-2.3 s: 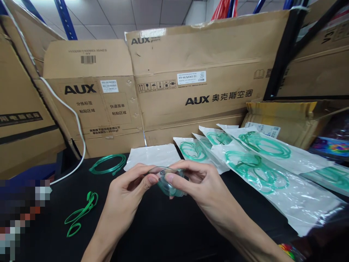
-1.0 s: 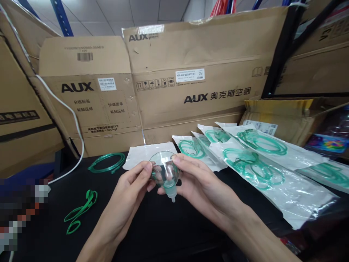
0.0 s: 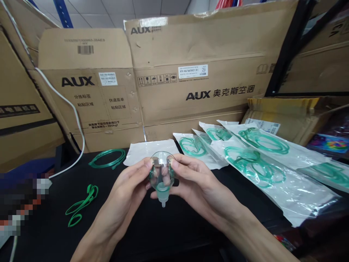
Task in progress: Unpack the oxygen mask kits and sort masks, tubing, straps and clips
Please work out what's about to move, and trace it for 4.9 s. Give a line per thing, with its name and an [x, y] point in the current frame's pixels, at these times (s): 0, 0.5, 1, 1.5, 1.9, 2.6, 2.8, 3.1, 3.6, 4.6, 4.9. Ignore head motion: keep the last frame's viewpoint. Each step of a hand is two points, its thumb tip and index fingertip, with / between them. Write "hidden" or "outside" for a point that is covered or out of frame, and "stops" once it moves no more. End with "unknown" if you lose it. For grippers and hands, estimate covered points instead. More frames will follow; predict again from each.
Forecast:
clear oxygen mask: [162, 175] [160, 176] [163, 181] [168, 166] [168, 171] [166, 173] [168, 172] [177, 182] [176, 185] [172, 187] [176, 186]
green elastic strap: [82, 205] [82, 205] [82, 205] [82, 205] [82, 205] [121, 192] [147, 204] [148, 203] [150, 204] [141, 201] [149, 186]
left hand: [156, 158]/[167, 166] [153, 160]/[158, 173] [159, 166]/[162, 178] [163, 165]/[160, 180] [160, 164]/[162, 175] [118, 199]/[125, 190] [144, 208]/[153, 195] [152, 188]/[149, 189] [158, 193]/[160, 193] [159, 172]/[161, 177] [157, 167]/[159, 170]
right hand: [171, 160]/[167, 167] [169, 161]/[164, 169] [170, 167]/[165, 174] [169, 160]/[164, 154] [157, 176]/[154, 161] [158, 176]/[156, 169] [160, 174]/[159, 164] [172, 186]/[172, 173] [169, 182]/[167, 174] [156, 180]/[154, 184] [171, 185]/[169, 174]

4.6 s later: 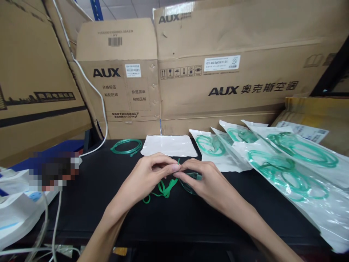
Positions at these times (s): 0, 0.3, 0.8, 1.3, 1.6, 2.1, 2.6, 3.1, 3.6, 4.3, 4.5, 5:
clear oxygen mask: [190, 181] [192, 182] [193, 156] [188, 158] [186, 159] [183, 160] [183, 160] [182, 165] [181, 164] [185, 170] stops
green elastic strap: [164, 188] [171, 176] [172, 184] [174, 186] [176, 186] [178, 187] [179, 185] [183, 184] [186, 185] [184, 191] [183, 191] [179, 184]
left hand: [179, 165]/[180, 171] [177, 160]/[177, 164] [181, 165]/[181, 165] [184, 168]/[184, 170] [184, 166]/[183, 175] [184, 162]/[183, 175] [182, 164]/[183, 174] [178, 167]/[175, 177] [178, 167]/[180, 178] [181, 166]/[180, 180] [180, 166]/[176, 181] [180, 165]/[176, 179]
right hand: [175, 172]/[172, 175] [188, 180]/[185, 169] [195, 151]/[192, 147] [190, 155]/[186, 150] [187, 158]/[185, 152] [188, 162]/[185, 159] [189, 164]/[184, 170] [199, 161]/[189, 167] [201, 160]/[192, 167] [192, 161]/[189, 162] [197, 156]/[196, 158] [212, 145]/[215, 146]

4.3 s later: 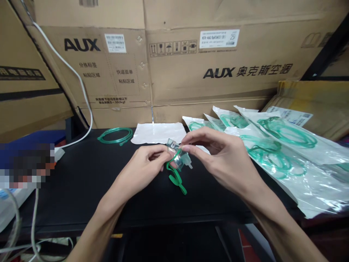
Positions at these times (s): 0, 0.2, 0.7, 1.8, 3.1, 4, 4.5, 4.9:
clear oxygen mask: [178, 155] [177, 154] [176, 154] [194, 158] [192, 148] [188, 149] stops
green elastic strap: [176, 177] [175, 176] [170, 170] [189, 184] [181, 167] [180, 169] [179, 165] [178, 167]
left hand: [173, 152]/[172, 166] [172, 151]/[168, 167] [172, 151]/[169, 165] [176, 169]/[186, 166] [175, 147]/[177, 139] [174, 145]/[173, 143] stops
right hand: [185, 145]/[182, 146] [191, 140]/[190, 141] [207, 127]/[211, 128] [198, 179]/[182, 149] [192, 169]/[187, 144] [189, 170]/[185, 148] [191, 167]/[185, 142] [187, 169]/[183, 145]

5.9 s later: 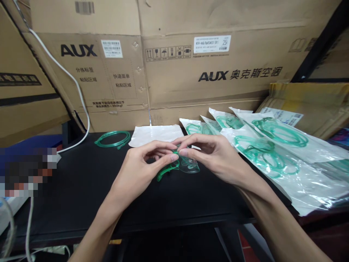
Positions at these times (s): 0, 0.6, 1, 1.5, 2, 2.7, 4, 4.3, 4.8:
clear oxygen mask: [188, 160] [182, 164] [181, 166] [179, 167] [173, 174] [173, 147] [183, 172] stops
green elastic strap: [168, 169] [164, 171] [170, 164] [172, 162] [172, 157] [160, 148] [152, 167] stops
coiled green tubing: [112, 139] [112, 139] [112, 139] [112, 139] [112, 139] [112, 139] [111, 136] [111, 152] [95, 189]
left hand: [179, 156]/[178, 149] [173, 154]/[170, 162] [171, 159]/[169, 165] [170, 159]/[168, 166] [178, 158]/[166, 166] [166, 140]/[168, 144] [125, 145]/[122, 139] [128, 156]/[127, 153] [163, 151]/[176, 150]
right hand: [179, 150]/[178, 153] [180, 153]/[175, 160] [194, 140]/[190, 147] [206, 131]/[203, 135] [187, 144]/[183, 151] [170, 144]/[172, 136] [189, 142]/[194, 149] [199, 160]/[197, 156] [144, 84]/[114, 96]

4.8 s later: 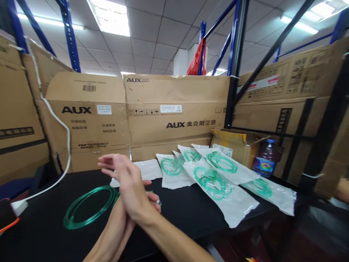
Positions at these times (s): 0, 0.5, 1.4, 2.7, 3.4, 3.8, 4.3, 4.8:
clear oxygen mask: [157, 204] [157, 204] [165, 171] [143, 197] [142, 192] stops
green elastic strap: [126, 199] [126, 199] [154, 184] [138, 207] [139, 201] stops
coiled green tubing: [91, 207] [92, 204] [122, 215] [134, 212] [129, 209] stops
left hand: [134, 185]/[146, 183] [88, 199]/[92, 194] [121, 235]/[119, 238] [128, 190]/[125, 193] [132, 191]/[135, 189] [132, 191]/[135, 189] [135, 192]/[138, 190] [135, 189]/[135, 190]
right hand: [120, 156]/[106, 156] [151, 182]/[151, 176] [164, 175]/[165, 167] [142, 200]/[142, 191] [142, 188]/[141, 193] [143, 187]/[143, 191] [141, 193]/[141, 197] [141, 189]/[147, 201]

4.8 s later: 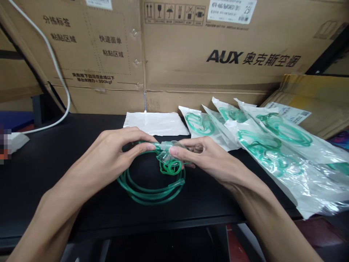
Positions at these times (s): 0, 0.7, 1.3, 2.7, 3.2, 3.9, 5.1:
clear oxygen mask: [176, 152] [174, 152] [176, 149] [174, 151] [172, 151] [172, 147] [159, 158]
green elastic strap: [171, 167] [167, 169] [168, 163] [164, 167] [162, 165] [162, 162] [154, 167]
coiled green tubing: [152, 179] [150, 184] [148, 185] [144, 187] [144, 186] [143, 188] [146, 195]
left hand: [157, 145]/[155, 145] [148, 146]/[149, 157] [156, 145]/[158, 143] [147, 143]/[156, 146] [148, 144]/[152, 152] [147, 138]/[152, 150] [144, 170]/[148, 154]
right hand: [169, 147]/[175, 164] [164, 151]/[165, 155] [165, 148]/[170, 158] [161, 153]/[163, 156] [160, 154]/[163, 148] [157, 149]/[161, 149] unknown

